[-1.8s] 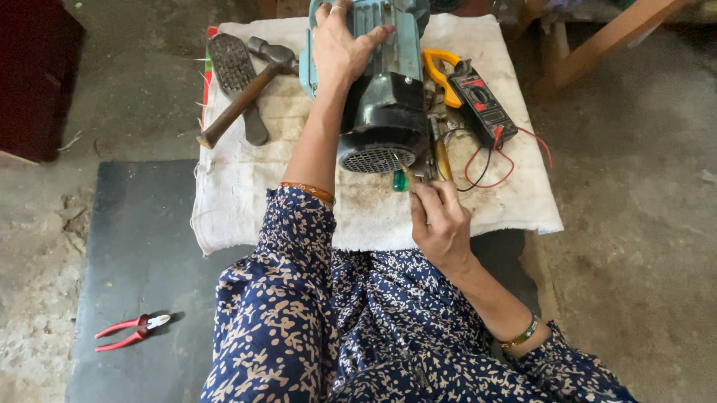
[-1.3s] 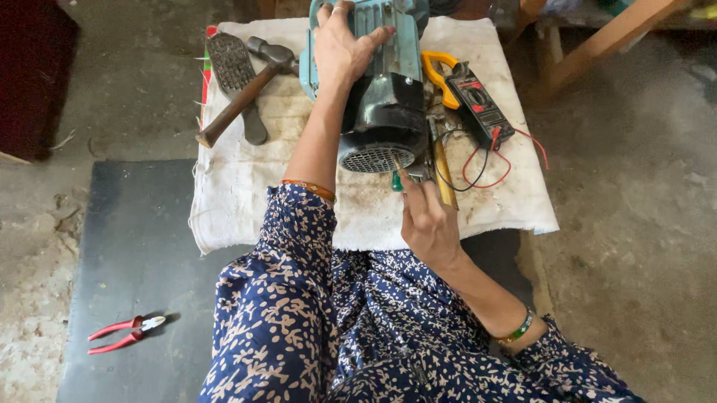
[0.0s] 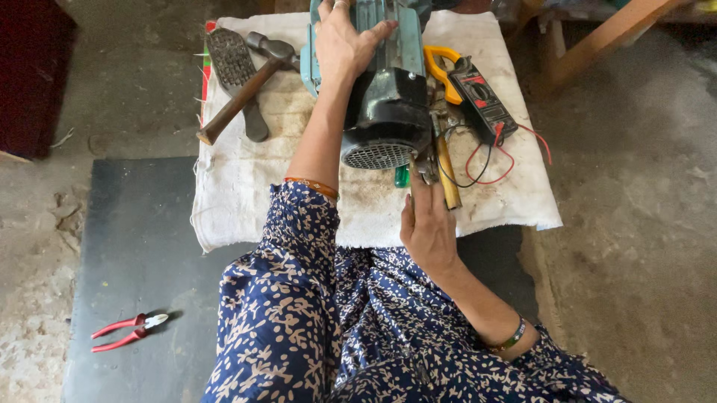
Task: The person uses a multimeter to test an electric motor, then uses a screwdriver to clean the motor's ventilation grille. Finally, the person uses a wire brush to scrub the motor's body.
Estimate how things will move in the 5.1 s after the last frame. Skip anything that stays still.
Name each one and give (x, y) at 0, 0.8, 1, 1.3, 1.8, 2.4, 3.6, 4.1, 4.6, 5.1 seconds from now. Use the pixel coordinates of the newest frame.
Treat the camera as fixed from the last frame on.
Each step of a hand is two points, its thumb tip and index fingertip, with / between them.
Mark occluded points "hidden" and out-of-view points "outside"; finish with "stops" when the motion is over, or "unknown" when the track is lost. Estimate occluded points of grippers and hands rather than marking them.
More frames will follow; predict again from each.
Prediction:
small yellow-green screwdriver: (416, 166) (420, 178) (427, 175) (428, 209) (373, 198) (375, 182) (386, 187) (398, 193) (375, 182) (368, 178)
right hand: (411, 200)/(416, 169) (418, 187)/(420, 170) (424, 180)/(424, 164) (414, 201)/(421, 191) (361, 221)/(363, 210) (378, 201)/(365, 189) (389, 215)/(381, 201) (397, 216)/(393, 206) (375, 205)/(367, 193) (363, 197)/(355, 186)

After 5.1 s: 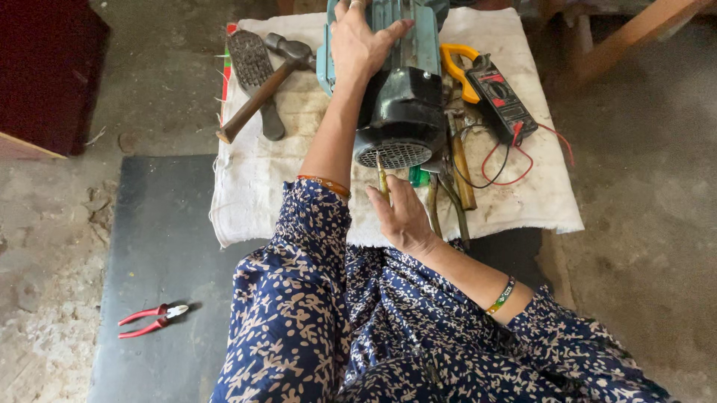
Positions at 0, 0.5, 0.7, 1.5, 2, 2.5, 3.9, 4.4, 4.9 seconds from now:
small yellow-green screwdriver: (382, 179) (394, 180) (393, 188) (383, 181) (381, 181) (387, 176) (386, 180) (382, 178) (411, 193)
right hand: (377, 198)/(369, 187) (396, 197)/(390, 191) (390, 217)/(388, 204) (382, 203)/(373, 189) (378, 202)/(369, 180) (386, 210)/(381, 189) (378, 208)/(377, 189) (372, 209)/(368, 187) (404, 215)/(402, 203)

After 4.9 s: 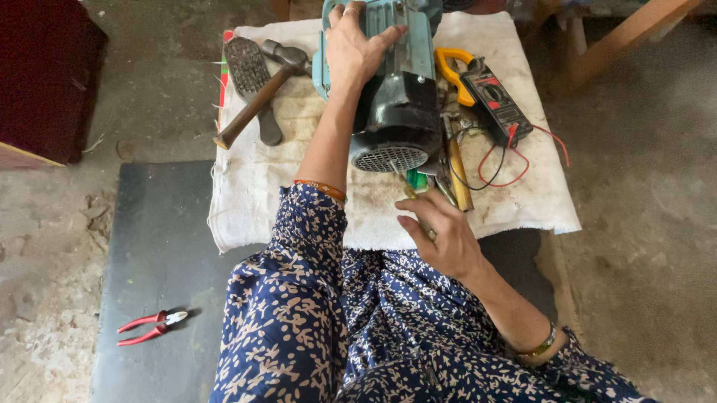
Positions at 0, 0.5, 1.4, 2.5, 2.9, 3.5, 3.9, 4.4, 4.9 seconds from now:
small yellow-green screwdriver: (410, 194) (429, 188) (434, 181) (460, 126) hidden hidden hidden hidden hidden
wire brush: (253, 87) (253, 87) (253, 87) (253, 87) (253, 87) (255, 92) (260, 94) (333, 3) (520, 48)
ball-peen hammer with dark wooden handle: (261, 97) (261, 97) (261, 97) (261, 97) (261, 97) (290, 102) (300, 110) stops
left hand: (399, 31)/(361, 2) (401, 33)/(363, 3) (400, 33)/(362, 2) (396, 37)/(356, 12) (331, 46)/(314, 26) (285, 117)/(270, 120) (280, 112)/(259, 119) (348, 43)/(351, 59) (479, 91)/(443, 110)
right hand: (403, 215)/(401, 204) (419, 208)/(417, 195) (428, 183)/(422, 175) (454, 153)/(457, 138) (456, 136)/(454, 130) (459, 139)/(455, 132) (464, 139)/(462, 132) (490, 77)/(469, 81) (493, 72)/(480, 80)

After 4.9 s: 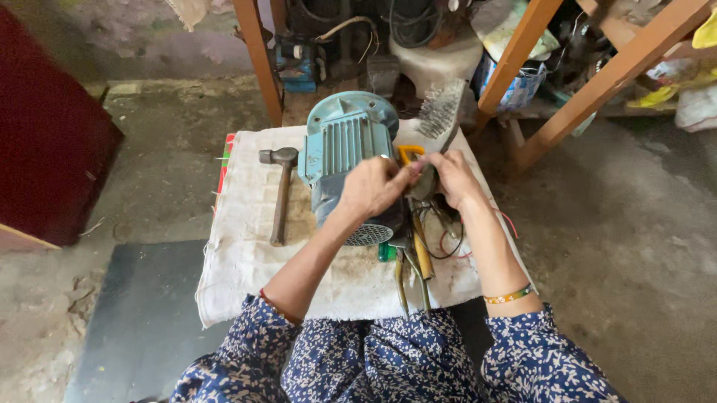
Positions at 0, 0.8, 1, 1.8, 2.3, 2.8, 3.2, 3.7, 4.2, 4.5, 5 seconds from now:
wire brush: (440, 137) (406, 145) (404, 147) (401, 139) (401, 143) (402, 145) (402, 150) (405, 150) (405, 153) (403, 135) (401, 135)
left hand: (415, 168)/(392, 183) (353, 141)/(323, 125) (353, 141)/(323, 124) (353, 141)/(323, 125) (352, 141)/(323, 125) (353, 141)/(324, 126) (353, 142)/(324, 126) (352, 143)/(324, 126) (350, 143)/(322, 127) (351, 143)/(323, 127) (364, 129)/(329, 109)
right hand: (429, 154)/(421, 160) (407, 167)/(411, 153) (403, 171)/(412, 152) (402, 162)/(406, 149) (406, 163)/(407, 147) (405, 167)/(406, 155) (407, 171)/(414, 156) (407, 175)/(414, 154) (404, 178)/(414, 158) (400, 160)/(413, 142) (398, 160)/(412, 144)

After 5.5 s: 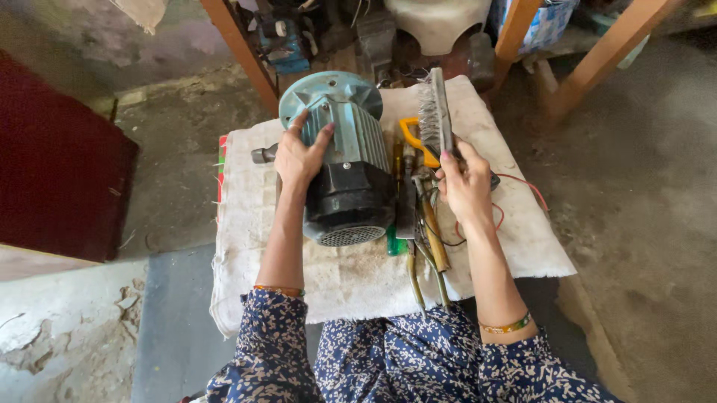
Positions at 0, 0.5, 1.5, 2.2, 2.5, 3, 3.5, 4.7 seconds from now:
wire brush: (440, 121) (405, 115) (395, 152) (389, 136) (393, 148) (392, 149) (392, 147) (439, 126)
right hand: (440, 155)/(437, 146) (405, 149)/(411, 128) (399, 185)/(406, 162) (397, 168)/(403, 148) (401, 180)/(406, 160) (399, 186)/(406, 163) (398, 180)/(404, 158) (446, 153)/(446, 136)

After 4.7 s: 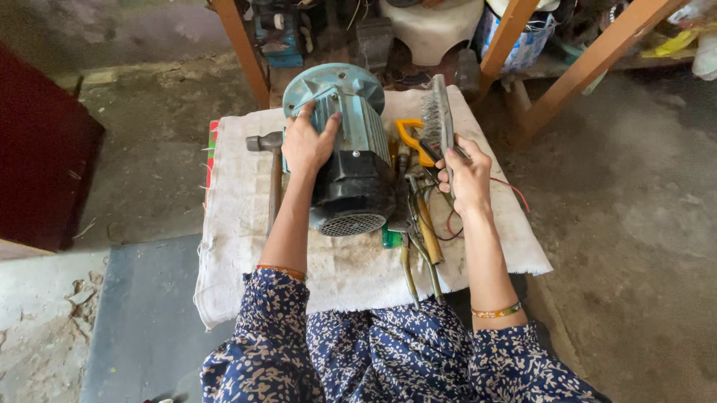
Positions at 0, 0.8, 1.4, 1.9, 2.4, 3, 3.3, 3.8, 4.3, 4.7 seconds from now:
wire brush: (443, 127) (388, 131) (382, 118) (383, 113) (384, 119) (384, 116) (388, 132) (386, 125) (386, 116) (427, 120)
right hand: (447, 152)/(447, 137) (396, 161)/(401, 140) (390, 155)/(395, 133) (389, 152)/(395, 129) (387, 154)/(394, 130) (390, 152)/(397, 129) (394, 172)/(401, 146) (394, 163)/(400, 138) (391, 155)/(398, 130) (429, 158)/(434, 139)

